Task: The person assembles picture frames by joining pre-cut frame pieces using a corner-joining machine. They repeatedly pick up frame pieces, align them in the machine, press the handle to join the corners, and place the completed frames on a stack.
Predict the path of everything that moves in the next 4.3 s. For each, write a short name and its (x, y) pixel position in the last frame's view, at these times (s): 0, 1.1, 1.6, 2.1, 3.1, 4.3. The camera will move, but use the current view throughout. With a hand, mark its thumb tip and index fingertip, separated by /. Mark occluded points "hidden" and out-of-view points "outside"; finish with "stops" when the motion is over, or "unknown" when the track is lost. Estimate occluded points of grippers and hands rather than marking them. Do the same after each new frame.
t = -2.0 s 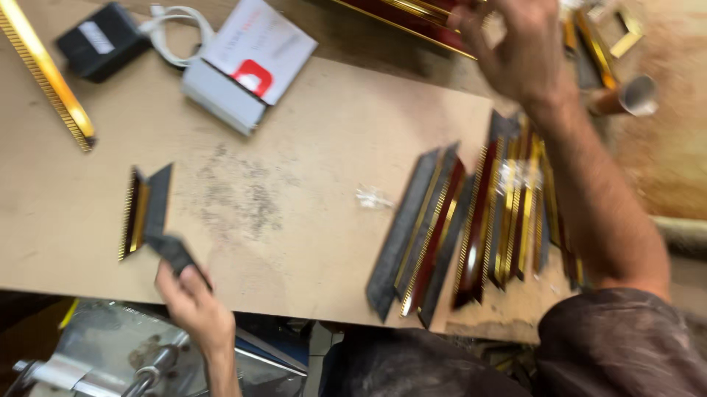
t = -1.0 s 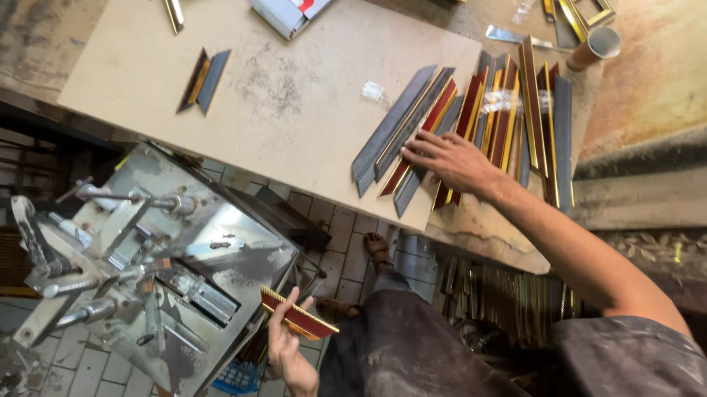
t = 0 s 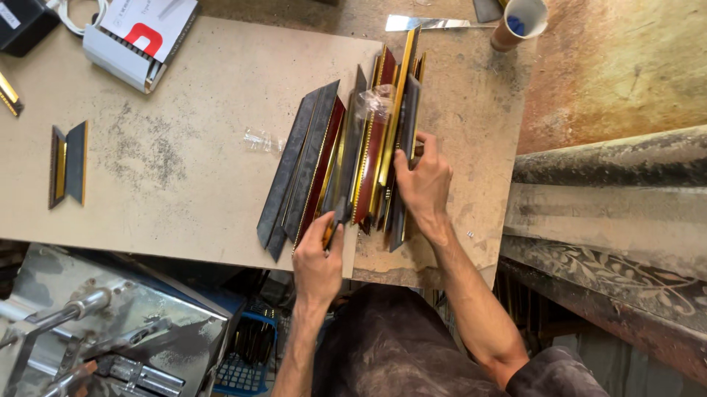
short red-gold frame piece: (335, 221) (240, 312) (141, 344) (150, 340) (196, 365) (136, 113)
long red-gold frame piece: (398, 108) (314, 194) (194, 314) (193, 307) (237, 317) (216, 168)
large taped bundle of frame pieces: (381, 149) (414, 145) (414, 145) (414, 145) (414, 145) (418, 134)
left hand: (340, 227)/(332, 213) (250, 347)/(236, 336) (160, 372)/(134, 377) (166, 362)/(141, 365) outside (281, 233)/(275, 232)
right hand: (406, 150)/(419, 138) (314, 215)/(296, 197) (185, 327)/(160, 326) (173, 324)/(149, 320) (267, 312)/(246, 305) (376, 152)/(367, 105)

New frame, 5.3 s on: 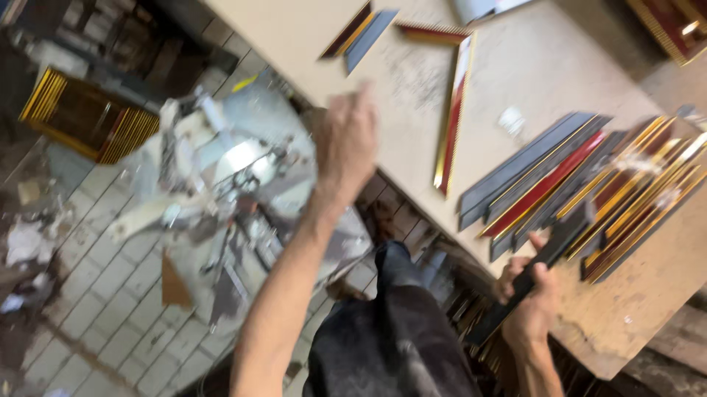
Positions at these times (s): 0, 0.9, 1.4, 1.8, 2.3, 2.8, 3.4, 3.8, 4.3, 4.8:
short red-gold frame piece: (433, 34) (433, 34) hidden hidden hidden hidden (437, 40) (530, 123) (274, 227) (271, 213)
long red-gold frame piece: (454, 112) (454, 112) (454, 112) (454, 112) (454, 112) (454, 112) (457, 100) (460, 167) (305, 313) (295, 294)
short red-gold frame piece: (347, 31) (257, 249) (244, 227) (245, 228) (245, 227) (254, 249) (283, 341) (295, 316) outside (235, 353)
long red-gold frame piece: (530, 276) (417, 245) (337, 220) (322, 218) (320, 218) (320, 219) (352, 291) (392, 256) (275, 326) (240, 265)
left hand: (374, 116)/(367, 101) (264, 269)/(252, 258) (253, 249)/(239, 240) (256, 251)/(240, 239) (256, 246)/(240, 235) (269, 271)/(257, 267) (337, 288)/(325, 281) (356, 255)/(353, 236) (269, 324)/(256, 317) (259, 254)/(243, 240)
right hand: (539, 263)/(530, 234) (386, 245)/(379, 227) (318, 234)/(302, 218) (302, 223)/(291, 206) (296, 221)/(290, 206) (336, 237)/(335, 201) (442, 129)/(476, 95) (436, 169)/(432, 175) (306, 229)/(304, 207) (300, 218)/(300, 205)

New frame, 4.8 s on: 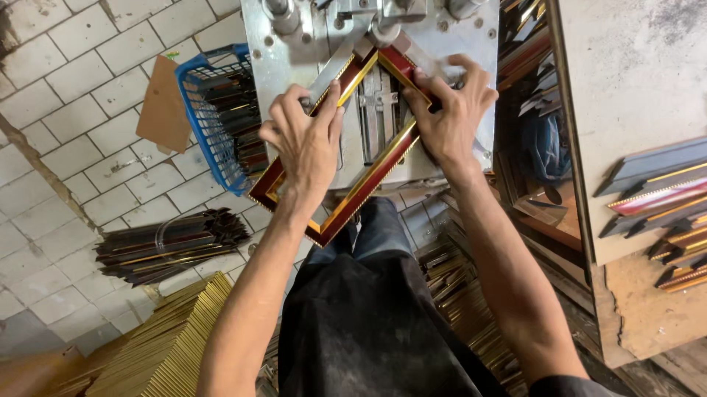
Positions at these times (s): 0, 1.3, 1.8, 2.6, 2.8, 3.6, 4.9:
short red-gold frame piece: (403, 72) (412, 81) (285, 232) (285, 213) (284, 216) (283, 232) outside
long red-gold frame piece: (370, 182) (360, 186) (165, 246) (313, 123) (315, 122) (315, 120) hidden
short red-gold frame piece: (283, 217) (268, 198) (58, 198) (401, 71) (400, 73) (389, 72) outside
long red-gold frame piece: (315, 121) (313, 115) (216, 189) (371, 178) (370, 182) (349, 195) hidden
left hand: (341, 120)/(334, 92) (315, 206)/(283, 197) (22, 239)/(80, 210) (345, 110)/(337, 85) (346, 109)/(338, 85) (288, 165)/(256, 169) outside
right hand: (412, 97)/(423, 81) (409, 111)/(434, 58) (414, 116)/(433, 63) (405, 95)/(416, 71) (404, 95)/(419, 79) (386, 136)/(393, 116) outside

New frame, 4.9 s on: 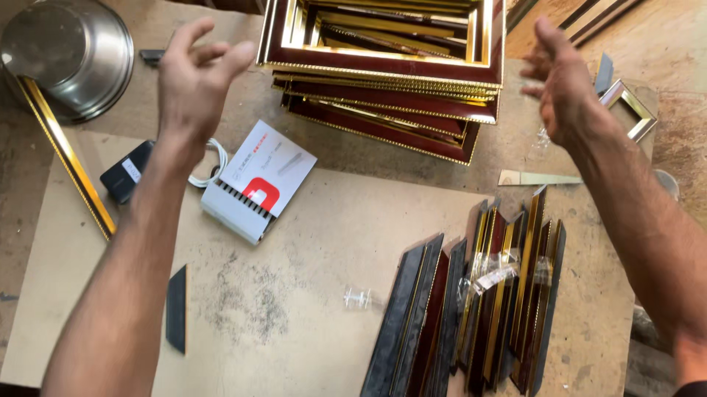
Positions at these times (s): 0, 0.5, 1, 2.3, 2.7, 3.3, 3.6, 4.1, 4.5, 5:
large stack of red-gold frames: (381, 50) (393, 47) (322, 155) (276, 319) (203, 326) (266, 344) (265, 346) outside stops
small stack of red-gold frames: (378, 127) (378, 127) (378, 127) (378, 127) (378, 127) (378, 127) (378, 127) (369, 101) outside outside
left hand: (248, 55)/(209, 30) (315, 33)/(304, 41) (206, 234)/(178, 193) outside/(251, 367) outside outside/(237, 389) outside/(232, 389) outside outside outside
right hand: (534, 21)/(526, 41) (488, 46)/(482, 62) (453, 198)/(448, 175) (390, 283)/(345, 185) (363, 250)/(331, 172) (326, 259)/(324, 223) (336, 200)/(333, 158) (399, 126)/(396, 95) (363, 346)/(303, 344) (332, 282)/(291, 238)

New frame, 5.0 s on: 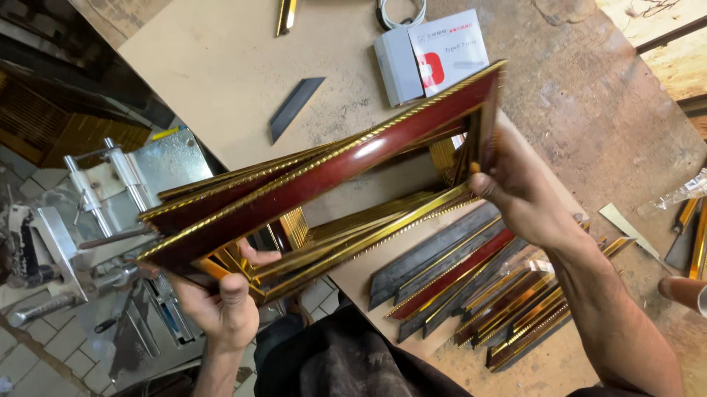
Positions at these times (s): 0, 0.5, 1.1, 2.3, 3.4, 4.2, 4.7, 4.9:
large stack of red-gold frames: (359, 198) (359, 198) (359, 198) (370, 190) (360, 198) (363, 211) (358, 213) (356, 212)
small stack of red-gold frames: (331, 187) (371, 228) (383, 223) (370, 182) (360, 191) (362, 229) (371, 256) (369, 257)
left hand: (233, 279)/(218, 235) (257, 275)/(223, 230) (274, 256)/(244, 226) (277, 244)/(261, 225) (257, 255)/(281, 240) (263, 294)/(272, 263) (277, 288)/(279, 259) (278, 280)/(280, 252)
right hand: (465, 179)/(468, 122) (469, 183)/(486, 138) (491, 190)/(472, 146) (492, 167)/(489, 143) (485, 131)/(449, 138) (480, 227)/(459, 125) (484, 228)/(473, 130) (478, 247)/(475, 136)

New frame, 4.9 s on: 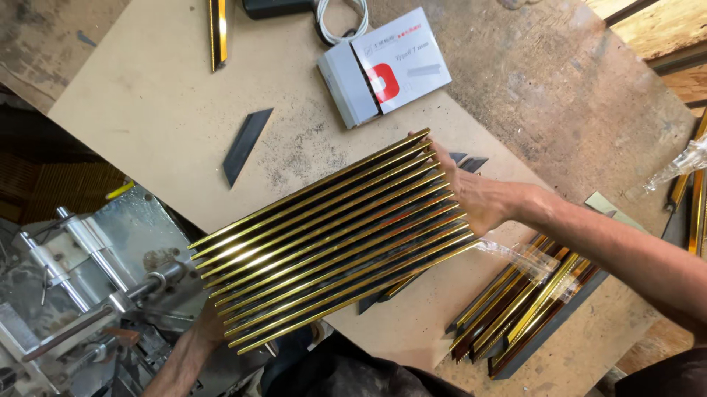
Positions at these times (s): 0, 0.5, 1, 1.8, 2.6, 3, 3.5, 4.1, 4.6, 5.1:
large stack of red-gold frames: (331, 237) (364, 183) (558, 68) (588, 52) (577, 93) stops
small stack of red-gold frames: (349, 285) (364, 186) (607, 61) (632, 30) (631, 79) (631, 79) (631, 79) hidden hidden hidden
small bundle of grey-backed frame pieces: (418, 254) (418, 254) (418, 254) (418, 254) (431, 228) (445, 302) (432, 366) (258, 289) (410, 235) (474, 269)
strip of clear tape: hidden hidden (502, 254) (502, 254) (465, 249) (507, 264) (506, 247) (494, 228) outside outside
left hand: (267, 312)/(267, 281) (153, 313)/(175, 261) outside/(428, 29) outside (398, 266)/(400, 215) (445, 334)/(441, 286) outside/(427, 378) (265, 347)/(285, 284) (416, 259)/(393, 216) (550, 353)/(593, 301)
right hand: (463, 253)/(439, 144) outside/(686, 60) outside/(695, 101) outside/(654, 91) (467, 256)/(473, 248) (513, 247)/(506, 252) (520, 215)/(507, 224) (541, 223)/(554, 207) outside/(639, 356) outside/(637, 384)

